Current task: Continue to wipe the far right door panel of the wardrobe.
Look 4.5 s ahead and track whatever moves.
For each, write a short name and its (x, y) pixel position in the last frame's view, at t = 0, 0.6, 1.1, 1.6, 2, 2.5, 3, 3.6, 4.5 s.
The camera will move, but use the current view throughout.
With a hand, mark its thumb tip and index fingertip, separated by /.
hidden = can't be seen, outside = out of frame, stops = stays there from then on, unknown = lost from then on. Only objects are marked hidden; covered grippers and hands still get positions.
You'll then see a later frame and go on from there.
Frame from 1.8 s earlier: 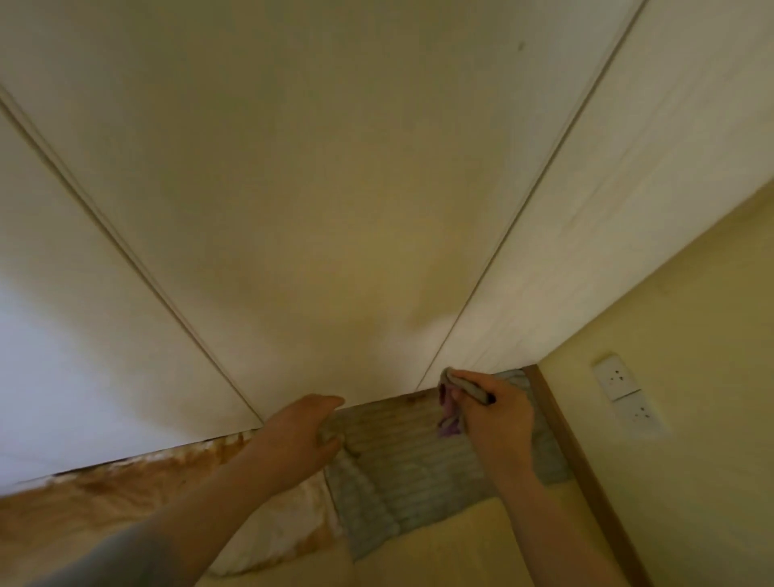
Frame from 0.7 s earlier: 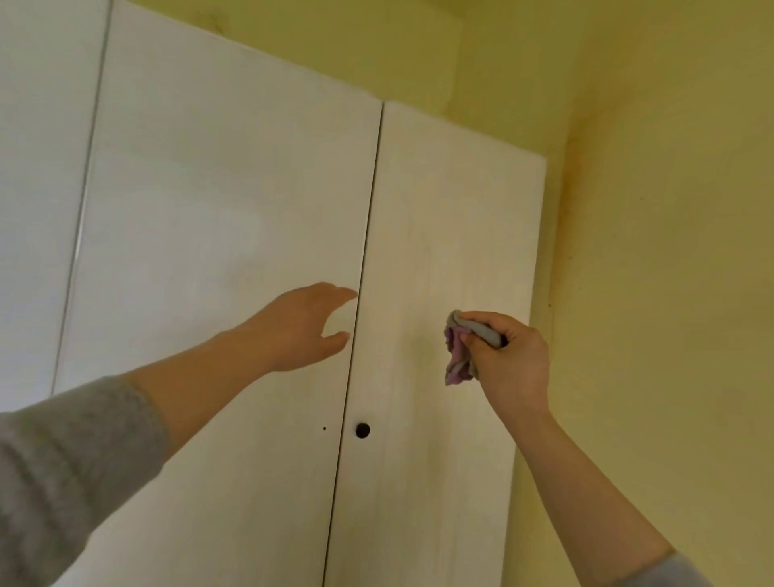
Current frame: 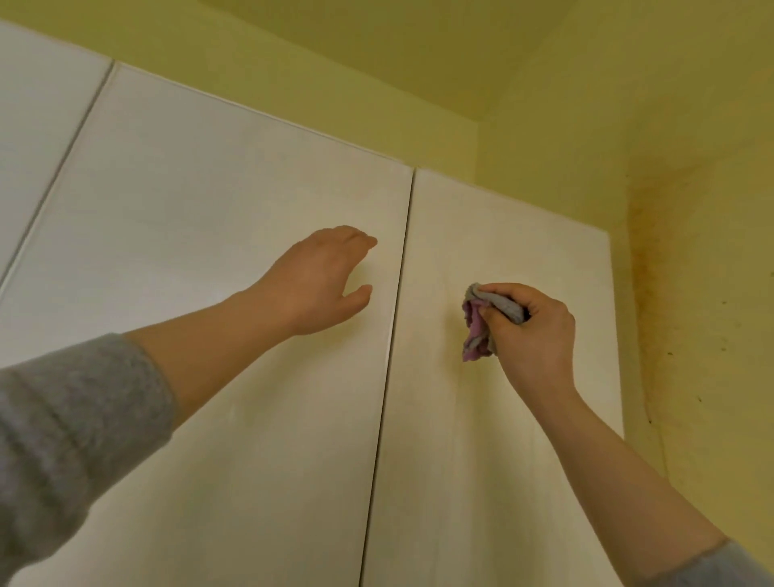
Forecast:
gray and purple cleaning cloth: (483, 315) (468, 214) (434, 185) (484, 211) (461, 241) (512, 208) (535, 215) (558, 234) (569, 264)
left hand: (368, 286)/(371, 237) (385, 240)/(374, 191) (372, 237)/(356, 185) (407, 251)/(387, 200) (413, 257)/(399, 209) (415, 259)/(398, 211) (415, 259)/(396, 214) (414, 258)/(394, 221) (412, 255)/(394, 213)
right hand: (488, 310)/(475, 295) (471, 211)/(460, 200) (438, 188)/(422, 178) (488, 217)/(476, 194) (474, 250)/(452, 236) (511, 211)/(500, 200) (535, 215)/(527, 200) (556, 231)/(550, 220) (574, 275)/(563, 256)

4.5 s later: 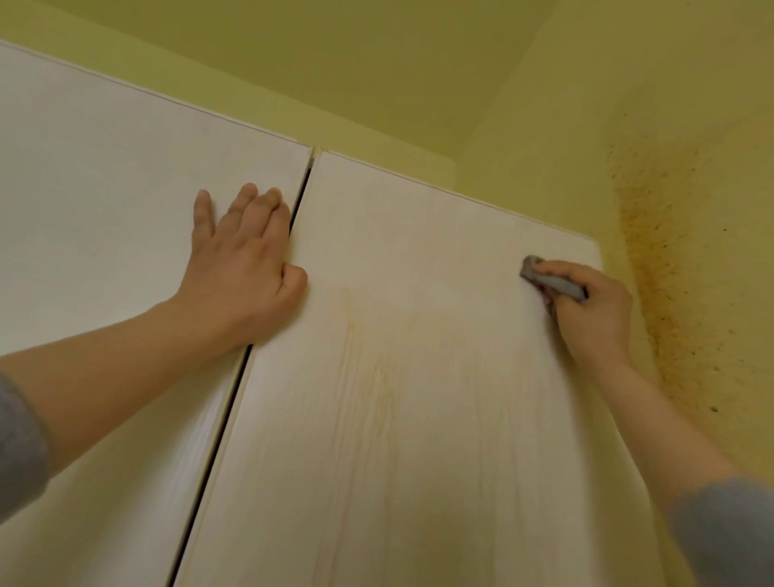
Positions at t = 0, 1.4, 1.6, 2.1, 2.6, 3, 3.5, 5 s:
gray and purple cleaning cloth: (547, 281) (406, 419) (353, 328) (268, 377) (376, 276) (396, 370) (376, 518) hidden
left hand: (288, 260)/(278, 207) (187, 370)/(188, 299) (169, 390)/(168, 311) (156, 380)/(164, 304) (210, 393)/(202, 321) (208, 399)/(203, 324) (211, 401)/(205, 325) unknown
right hand: (556, 297)/(536, 270) (417, 405)/(398, 393) (358, 324)/(338, 306) (286, 385)/(264, 355) (384, 285)/(366, 268) (407, 374)/(381, 343) (381, 516)/(352, 493) unknown

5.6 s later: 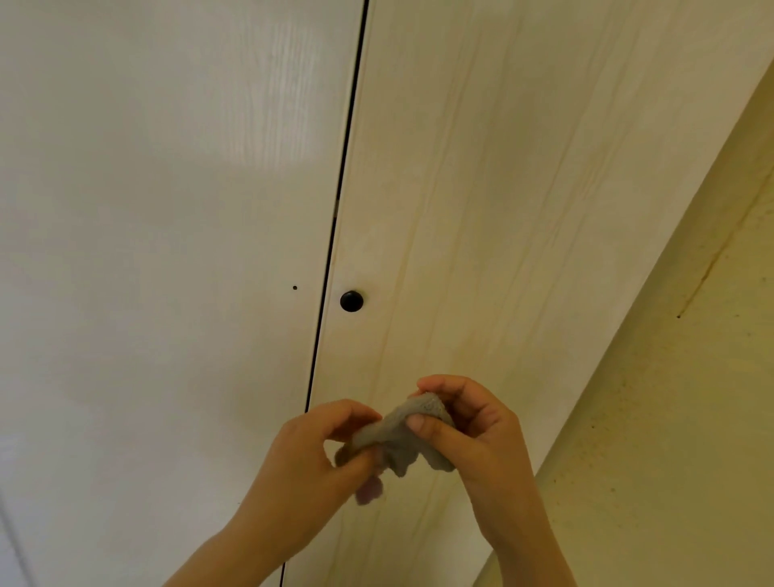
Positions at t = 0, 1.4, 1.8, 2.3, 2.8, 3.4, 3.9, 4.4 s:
gray and purple cleaning cloth: (395, 441) (424, 434) (481, 371) outside outside outside outside (557, 64)
left hand: (383, 443)/(389, 424) (408, 404)/(406, 405) (398, 339)/(396, 327) (351, 7)/outside outside outside (386, 3)/outside outside
right hand: (409, 421)/(414, 393) (458, 409)/(429, 383) (514, 344)/(489, 340) outside outside outside outside (561, 46)/(549, 43)

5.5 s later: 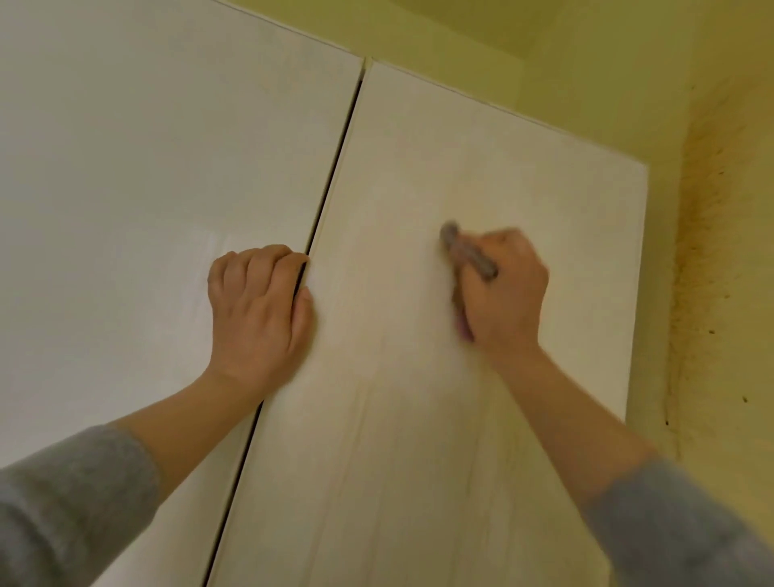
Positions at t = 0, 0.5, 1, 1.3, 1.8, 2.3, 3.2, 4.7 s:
gray and purple cleaning cloth: (466, 257) (363, 225) (540, 252) (482, 276) (563, 219) (561, 312) (615, 268) (442, 312)
left hand: (297, 285)/(295, 263) (240, 273)/(252, 248) (291, 332)/(296, 294) (304, 332)/(298, 290) (308, 334)/(295, 290) (307, 335)/(293, 290) (309, 336)/(293, 289) (232, 327)/(226, 280)
right hand: (461, 247)/(453, 260) (358, 221)/(354, 226) (543, 256)/(537, 239) (489, 285)/(480, 268) (561, 222)/(558, 210) (566, 318)/(556, 297) (612, 270)/(609, 261) (444, 308)/(440, 299)

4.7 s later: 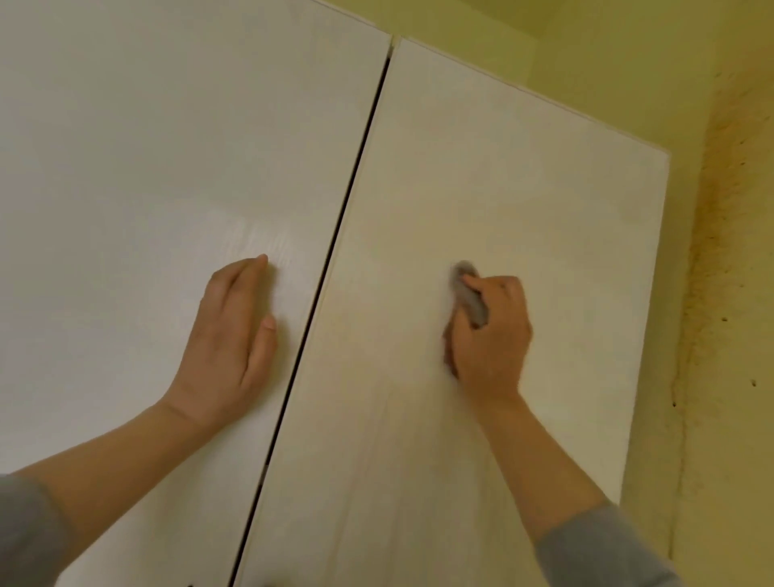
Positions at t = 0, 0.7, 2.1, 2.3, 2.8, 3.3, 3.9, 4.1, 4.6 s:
gray and purple cleaning cloth: (468, 298) (338, 323) (331, 488) (415, 446) (387, 493) (522, 338) (555, 358) (511, 430) (576, 369)
left hand: (267, 308)/(257, 261) (237, 343)/(249, 288) (262, 418)/(269, 357) (280, 426)/(277, 368) (294, 415)/(276, 358) (292, 422)/(276, 360) stops
right hand: (470, 294)/(466, 284) (335, 319)/(327, 306) (331, 483)/(321, 462) (424, 437)/(407, 420) (392, 481)/(384, 461) (527, 344)/(526, 319) (560, 362)/(557, 341) (521, 441)/(512, 415) (579, 374)/(575, 356)

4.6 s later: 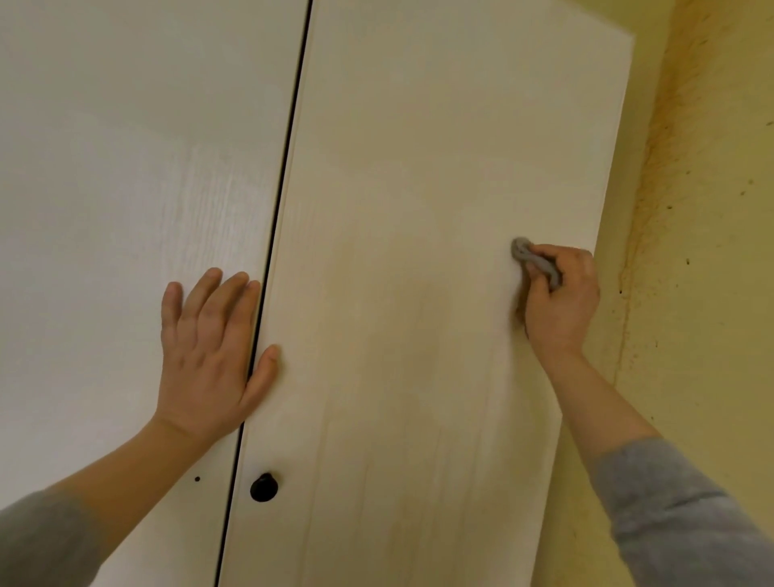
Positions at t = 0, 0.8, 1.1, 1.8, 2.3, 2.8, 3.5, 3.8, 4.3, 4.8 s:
gray and purple cleaning cloth: (533, 264) (578, 311) (514, 440) (306, 264) (332, 352) (296, 480) (357, 468) (458, 309) (452, 443) (437, 468)
left hand: (271, 335)/(243, 280) (273, 335)/(243, 280) (275, 337)/(245, 282) (150, 411)/(146, 344) (157, 407)/(155, 344) (213, 402)/(210, 346) (255, 382)/(235, 329) stops
right hand: (535, 269)/(532, 252) (582, 320)/(578, 301) (520, 450)/(505, 428) (320, 265)/(308, 245) (345, 351)/(329, 327) (304, 482)/(290, 471) (375, 469)/(360, 448) (472, 318)/(459, 281) (463, 448)/(450, 413) (452, 474)/(437, 447)

